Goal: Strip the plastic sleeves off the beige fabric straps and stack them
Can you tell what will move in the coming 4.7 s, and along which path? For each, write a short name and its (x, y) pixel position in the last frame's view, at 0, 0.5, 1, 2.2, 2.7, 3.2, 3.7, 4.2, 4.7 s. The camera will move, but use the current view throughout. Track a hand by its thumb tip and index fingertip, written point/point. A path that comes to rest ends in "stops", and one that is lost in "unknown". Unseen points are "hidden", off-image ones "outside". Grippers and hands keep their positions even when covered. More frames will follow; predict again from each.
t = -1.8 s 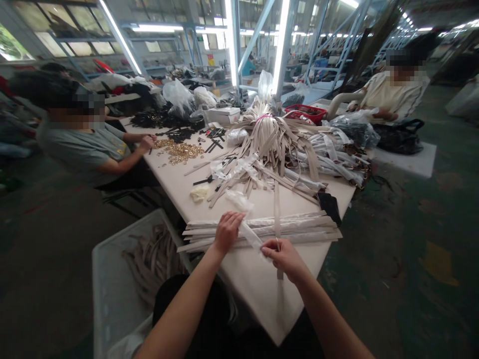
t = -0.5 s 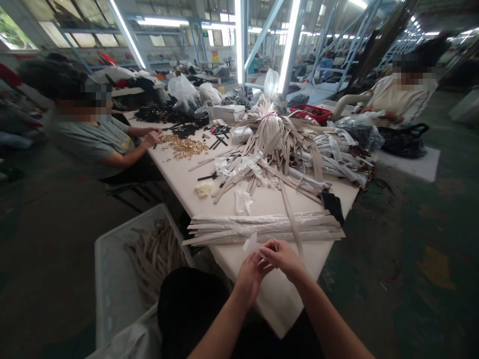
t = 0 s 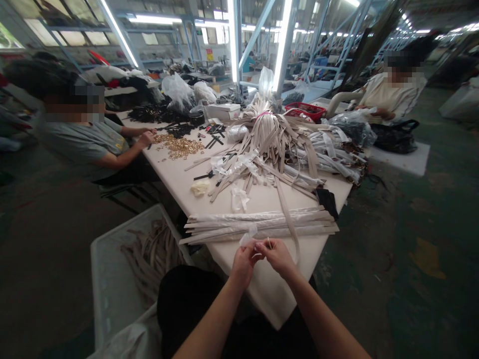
beige fabric strap: (289, 221) (291, 224) (291, 226) (292, 223) (291, 223) (292, 224) (289, 225) (288, 231) (293, 237)
clear plastic sleeve: (248, 237) (246, 233) (246, 232) (242, 233) (239, 234) (238, 239) (238, 239) (227, 231) (227, 232)
left hand: (253, 243)/(258, 243) (251, 239)/(252, 241) (254, 242)/(255, 242) (251, 237)/(249, 240) (254, 239)/(256, 243) (255, 245)/(262, 250) (253, 238)/(262, 236) (246, 232)/(252, 241) (249, 235)/(259, 241)
right hand: (257, 245)/(261, 254) (264, 241)/(262, 244) (260, 242)/(259, 248) (261, 242)/(259, 242) (260, 244)/(259, 243) (261, 243)/(258, 239) (259, 245)/(255, 246) (257, 245)/(257, 253) (259, 247)/(258, 258)

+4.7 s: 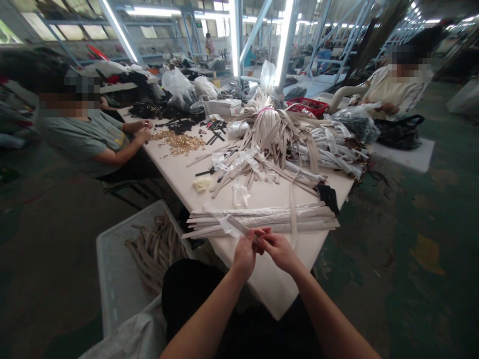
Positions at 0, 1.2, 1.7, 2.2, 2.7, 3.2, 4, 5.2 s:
beige fabric strap: (293, 231) (281, 264) (275, 260) (277, 266) (257, 248) (257, 237) (249, 241) (232, 236)
clear plastic sleeve: (229, 225) (231, 220) (223, 215) (221, 220) (213, 226) (221, 226) (224, 239) (226, 236)
left hand: (250, 229)/(260, 234) (254, 231)/(264, 228) (244, 225)/(249, 234) (245, 229)/(252, 238) (241, 232)/(250, 242) (268, 233)/(278, 241) (260, 234)/(267, 246) (252, 229)/(259, 241)
right hand: (260, 240)/(259, 251) (258, 240)/(261, 255) (256, 242)/(256, 252) (258, 247)/(260, 258) (262, 253)/(264, 260) (268, 251)/(271, 258) (270, 248)/(268, 253) (270, 245)/(272, 255)

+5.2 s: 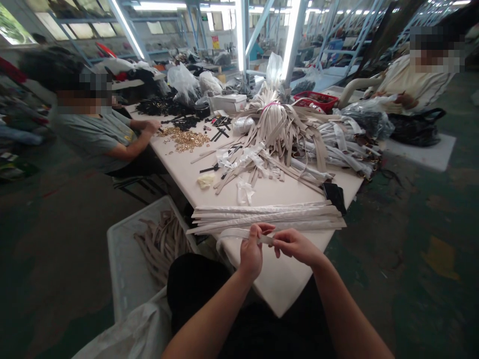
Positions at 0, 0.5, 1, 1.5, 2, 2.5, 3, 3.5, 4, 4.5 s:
beige fabric strap: (234, 233) (230, 243) (252, 231) (256, 219) (256, 210) hidden hidden hidden hidden hidden
clear plastic sleeve: (228, 233) (229, 244) (246, 232) (251, 220) (252, 211) hidden hidden hidden hidden hidden
clear plastic sleeve: (245, 192) (245, 192) (245, 192) (245, 192) (245, 192) (248, 193) (260, 224) (255, 233) (245, 243) (253, 240)
left hand: (254, 227)/(261, 239) (251, 231)/(257, 222) (181, 229)/(185, 225) (191, 222)/(190, 219) (208, 222)/(206, 215) (244, 218)/(245, 216) (256, 218)/(258, 213) (262, 245)/(257, 238) (254, 256)/(252, 261) (251, 262)/(249, 268)
right hand: (273, 244)/(274, 254) (268, 238)/(270, 243) (330, 224)/(331, 230) (322, 213)/(330, 218) (305, 194)/(309, 196) (249, 201)/(249, 202) (263, 245)/(257, 238) (264, 229)/(259, 231) (254, 241)/(254, 228) (266, 212)/(271, 204)

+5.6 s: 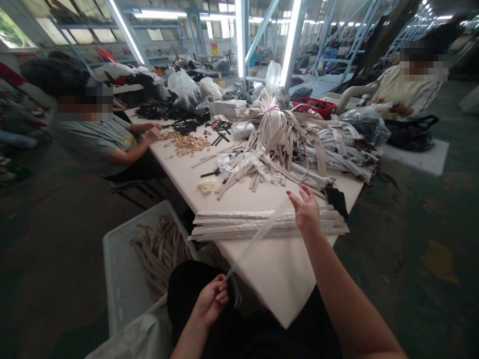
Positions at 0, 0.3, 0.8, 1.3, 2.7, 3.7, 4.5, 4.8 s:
clear plastic sleeve: (262, 232) (266, 232) (241, 212) (241, 207) (250, 202) (253, 209) stops
beige fabric strap: hidden hidden hidden (254, 178) hidden (278, 218) stops
left hand: (226, 285)/(222, 280) (224, 293)/(224, 287) (226, 275)/(223, 274) (235, 254)/(232, 256) (264, 237)/(255, 230) (266, 240)/(266, 244) (261, 231)/(259, 236) (262, 232)/(260, 237)
right hand: (291, 196)/(302, 186) (297, 192)/(309, 185) (251, 162)/(256, 159) (254, 182)/(252, 180) unknown

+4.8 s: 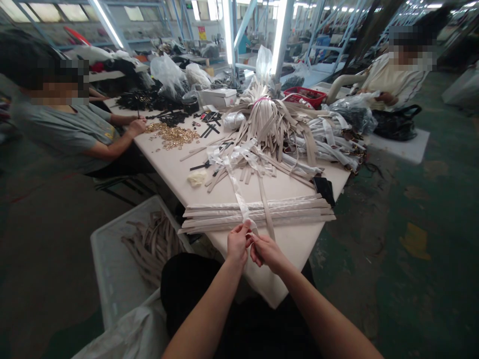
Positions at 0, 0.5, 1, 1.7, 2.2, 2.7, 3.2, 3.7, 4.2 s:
clear plastic sleeve: (239, 196) (241, 196) (240, 196) (231, 204) (230, 205) (229, 218) (223, 216) (222, 212) (224, 210)
beige fabric strap: (266, 210) (267, 211) (268, 215) (268, 219) (273, 227) (273, 240) (265, 250) (264, 245) (264, 246)
left hand: (249, 222)/(248, 227) (251, 224)/(252, 229) (250, 224)/(250, 228) (250, 228)/(251, 233) (250, 231)/(253, 234) (247, 223)/(251, 235) (249, 224)/(253, 237) (255, 226)/(260, 238) (256, 224)/(259, 235)
right hand: (254, 234)/(250, 246) (254, 233)/(249, 244) (252, 241)/(253, 248) (256, 242)/(255, 251) (260, 245)/(260, 254) (257, 247)/(258, 256) (258, 247)/(259, 257) (261, 243)/(262, 253) (260, 240)/(262, 251)

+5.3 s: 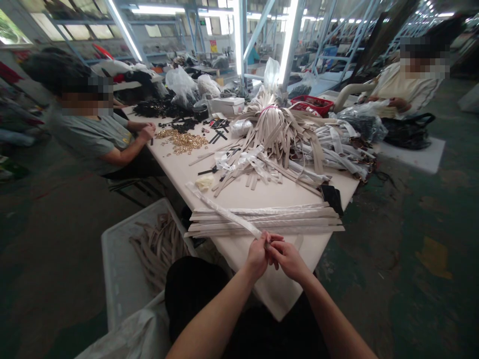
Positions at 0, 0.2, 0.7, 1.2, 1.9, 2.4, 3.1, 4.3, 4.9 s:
clear plastic sleeve: (224, 211) (224, 214) (219, 215) (223, 215) (252, 216) (261, 210) hidden hidden hidden
beige fabric strap: (268, 246) (265, 247) (254, 234) (246, 225) (258, 217) (266, 210) hidden hidden hidden
beige fabric strap: hidden hidden hidden hidden hidden hidden (238, 183) (240, 188) (236, 209)
clear plastic sleeve: hidden hidden hidden hidden hidden hidden hidden (261, 214) (246, 235)
left hand: (264, 232)/(267, 242) (260, 230)/(263, 240) (260, 229)/(264, 238) (265, 229)/(270, 239) (235, 220)/(238, 216) (231, 214)/(230, 212) (241, 208)/(240, 209) (261, 208)/(263, 210) (225, 260)/(230, 262)
right hand: (268, 248)/(271, 260) (271, 252)/(273, 261) (278, 250)/(281, 262) (277, 248)/(280, 259) (314, 231)/(314, 235) (316, 203)/(320, 202) (257, 207)/(251, 194) (263, 200)/(261, 206) (272, 207)/(268, 208)

